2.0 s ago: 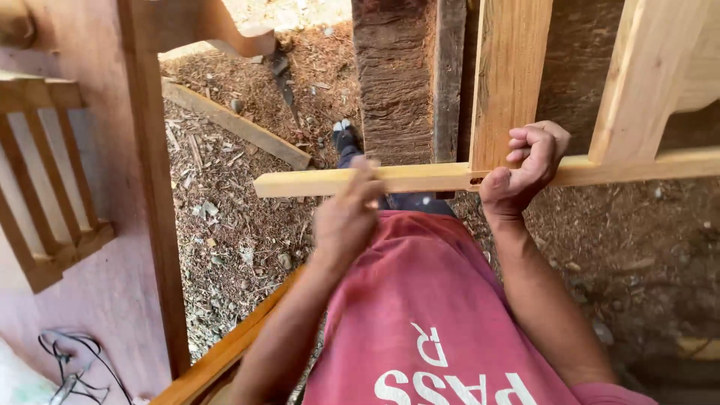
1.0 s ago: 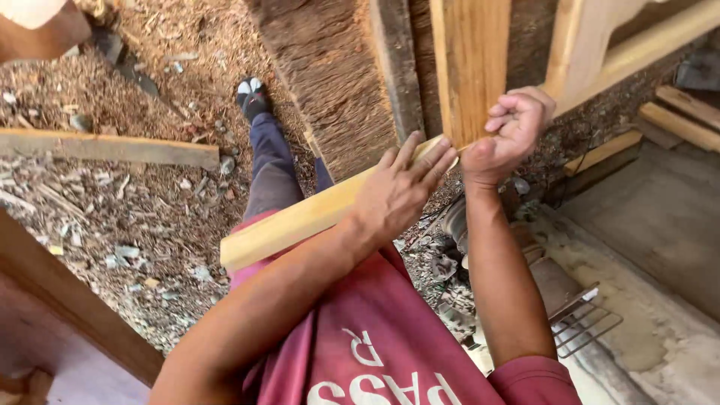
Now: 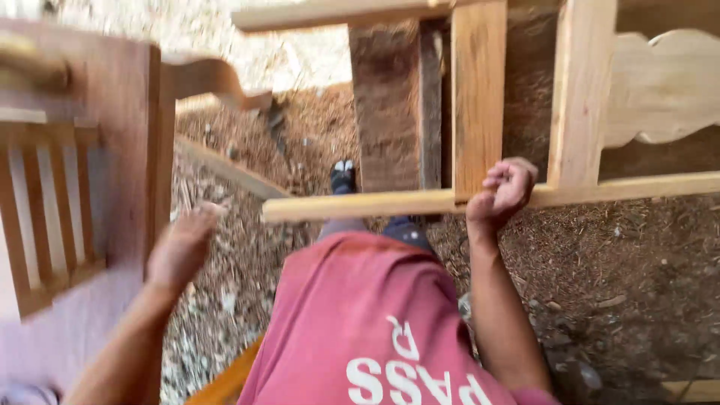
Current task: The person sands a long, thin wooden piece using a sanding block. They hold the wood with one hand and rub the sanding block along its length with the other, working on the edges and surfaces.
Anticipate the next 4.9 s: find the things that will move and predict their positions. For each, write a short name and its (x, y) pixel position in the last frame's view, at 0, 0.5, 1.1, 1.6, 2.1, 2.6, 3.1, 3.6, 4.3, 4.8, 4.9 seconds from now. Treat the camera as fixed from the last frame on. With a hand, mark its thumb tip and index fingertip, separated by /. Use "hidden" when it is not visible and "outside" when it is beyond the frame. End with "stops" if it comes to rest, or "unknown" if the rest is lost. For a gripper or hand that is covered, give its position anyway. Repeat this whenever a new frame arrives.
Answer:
wooden chair back frame: (479, 101) (480, 135) (475, 137) (472, 134) (471, 135) (472, 137) (471, 141) (472, 134) (473, 127) (478, 113) (476, 109)
folded gray sandpaper: (212, 210) (397, 199) (389, 232) (406, 215) (418, 224) (383, 231) (384, 208) (381, 223) (408, 219) (435, 196) (443, 212)
left hand: (201, 227)/(215, 208) (414, 215)/(411, 195) (398, 242)/(393, 225) (420, 227)/(408, 206) (427, 239)/(424, 221) (394, 246)/(387, 231) (399, 221)/(386, 197) (389, 241)/(381, 224) (422, 238)/(418, 218) (448, 218)/(442, 199) (456, 234)/(449, 214)
right hand: (497, 189)/(498, 171) (515, 235)/(498, 185) (521, 236)/(503, 180) (505, 238)/(499, 182) (503, 238)/(498, 180) (507, 241)/(500, 183) (501, 235)/(499, 181) (511, 241)/(500, 184) (500, 209)/(500, 185) (522, 190)/(506, 175) (513, 188)/(502, 173)

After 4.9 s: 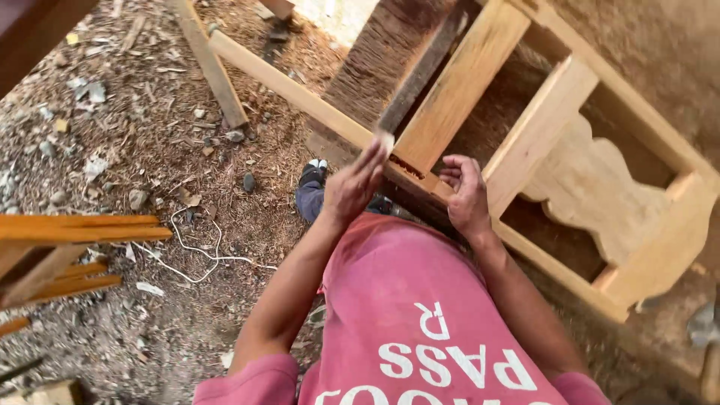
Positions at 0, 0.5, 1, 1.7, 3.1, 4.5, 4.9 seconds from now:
folded gray sandpaper: (384, 143) (368, 140) (184, 33) (264, 78) (224, 34) (351, 144) (206, 71)
left hand: (380, 171)/(387, 149) (361, 169)/(370, 134) (192, 67)/(182, 19) (259, 110)/(265, 67) (229, 68)/(220, 19) (332, 171)/(350, 139) (227, 76)/(186, 59)
right hand: (446, 177)/(446, 160) (452, 190)/(443, 158) (453, 183)/(441, 160) (451, 181)/(447, 163) (450, 185)/(444, 161) stops

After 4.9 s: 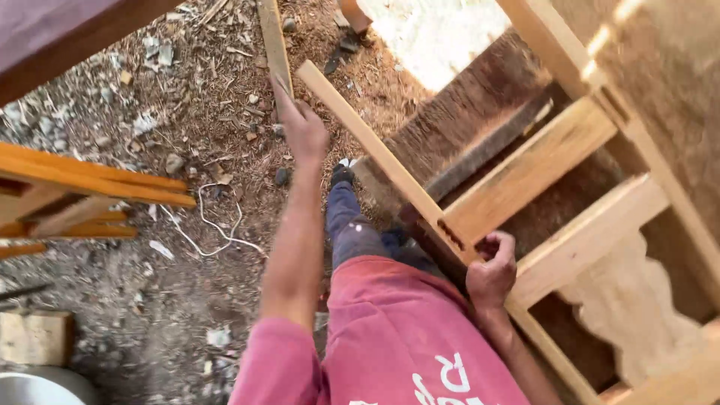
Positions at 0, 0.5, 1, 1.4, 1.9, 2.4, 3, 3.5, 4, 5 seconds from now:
wooden chair back frame: (529, 171) (525, 168) (526, 170) (526, 171) (577, 40) (577, 40) outside outside outside outside
folded gray sandpaper: (283, 92) (294, 71) (277, 61) (275, 124) outside outside outside outside outside outside
left hand: (302, 101)/(269, 77) (307, 80)/(282, 62) (291, 69)/(279, 56) (282, 139)/(269, 132) (335, 4)/(336, 8) (377, 62)/(379, 68) outside outside outside outside
right hand: (488, 263)/(488, 239) (477, 255)/(490, 238) (473, 259)/(483, 237) (472, 250)/(487, 233) outside outside outside outside outside outside

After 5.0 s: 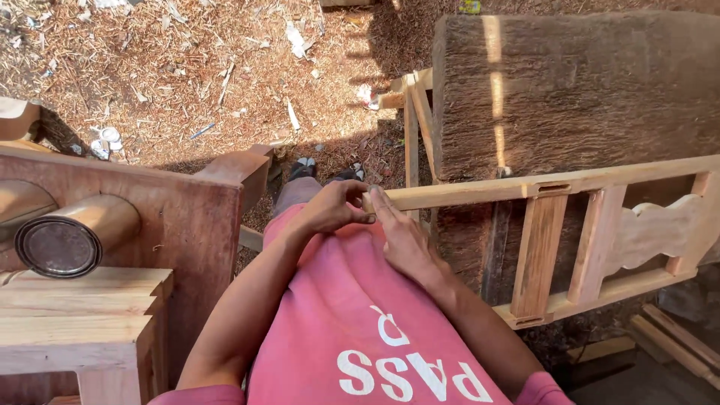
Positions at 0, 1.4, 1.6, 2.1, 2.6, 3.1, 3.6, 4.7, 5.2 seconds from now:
wooden chair back frame: (538, 254) (542, 273) (540, 270) (539, 259) (537, 258) (526, 259) (511, 258) (532, 259) (534, 260)
folded gray sandpaper: (380, 202) (381, 193) (381, 210) (398, 205) (395, 193) (380, 193) (371, 203) (376, 198) (387, 195)
left hand: (379, 222)/(373, 193) (377, 221)/(379, 199) (374, 223)/(378, 196) (372, 223)/(374, 193) (375, 226)/(376, 193) (377, 221)/(361, 176) (376, 225)/(357, 169) stops
right hand: (400, 230)/(378, 187) (384, 225)/(378, 176) (387, 246)/(380, 196) (405, 240)/(395, 190) (403, 227)/(395, 176) (403, 223)/(378, 183) (398, 230)/(372, 202) (390, 232)/(371, 187) (397, 228)/(383, 183)

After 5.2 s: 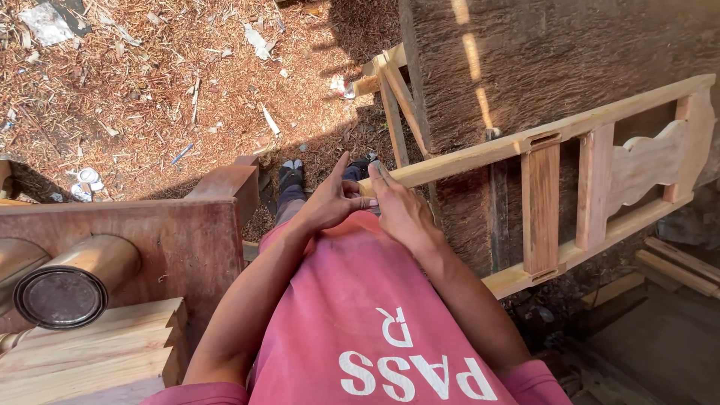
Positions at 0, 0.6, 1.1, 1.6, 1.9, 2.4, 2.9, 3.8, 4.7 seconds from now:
folded gray sandpaper: (381, 175) (367, 176) (406, 178) (405, 172) (412, 170) (423, 162) (427, 170) (446, 155) (461, 160)
right hand: (398, 206)/(375, 164) (385, 205)/(358, 163) (411, 218)/(401, 165) (412, 207)/(397, 162) (413, 206)/(402, 157) (427, 197)/(421, 148) (429, 207)/(423, 155) (443, 193)/(441, 141) (458, 196)/(461, 144)

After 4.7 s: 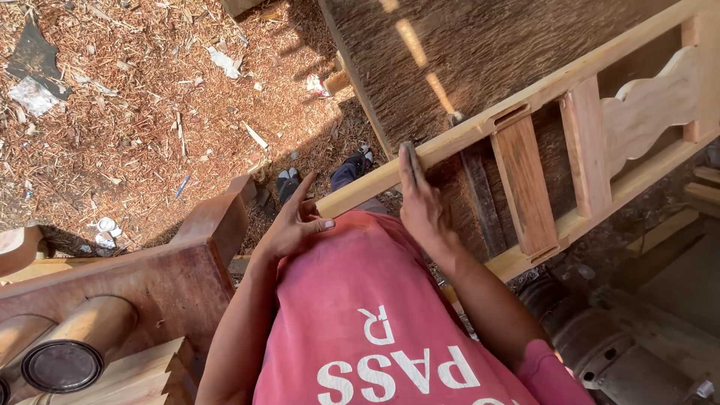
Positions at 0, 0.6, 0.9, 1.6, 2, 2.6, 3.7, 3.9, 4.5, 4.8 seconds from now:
wooden chair back frame: (524, 186) (529, 182) (531, 180) (533, 177) (535, 178) (534, 179) (534, 176) (533, 175) (535, 169) (538, 170)
folded gray sandpaper: (412, 161) (421, 163) (432, 156) (453, 141) (482, 110) (476, 115) (486, 105) (490, 117) (480, 111) (471, 116)
left hand: (333, 225)/(312, 175) (349, 216)/(334, 172) (354, 184)/(345, 170) (355, 181)/(347, 171) (353, 181)/(345, 172) (352, 183)/(343, 174) (350, 178)/(344, 171) (350, 179)/(342, 172) (349, 179)/(338, 171) (344, 176)/(340, 169)
right hand: (418, 197)/(406, 145) (430, 206)/(417, 150) (438, 202)/(426, 144) (460, 183)/(450, 129) (494, 146)/(480, 95) (491, 155)/(470, 105) (519, 141)/(477, 102) (522, 154)/(484, 118) (511, 149)/(477, 109) (514, 151)/(467, 117)

